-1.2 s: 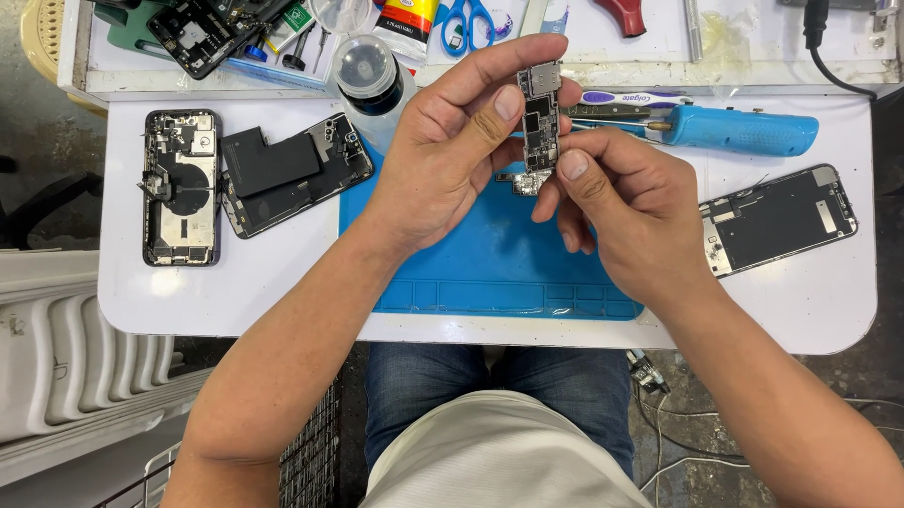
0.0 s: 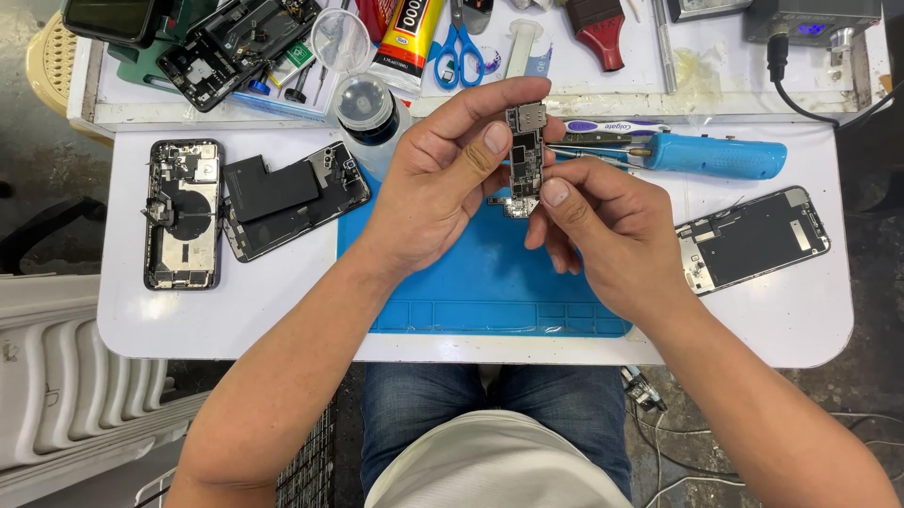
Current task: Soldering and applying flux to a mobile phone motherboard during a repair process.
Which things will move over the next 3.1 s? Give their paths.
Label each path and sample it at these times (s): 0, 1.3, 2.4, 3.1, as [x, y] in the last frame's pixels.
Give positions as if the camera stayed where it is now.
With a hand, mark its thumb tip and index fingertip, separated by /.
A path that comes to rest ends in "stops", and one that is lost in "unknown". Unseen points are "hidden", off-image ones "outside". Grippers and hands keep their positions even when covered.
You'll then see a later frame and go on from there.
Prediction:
left hand: [503, 134]/[540, 86] [515, 165]/[544, 116] [517, 175]/[538, 119] [516, 176]/[540, 120]
right hand: [554, 188]/[532, 187] [538, 191]/[539, 189] stops

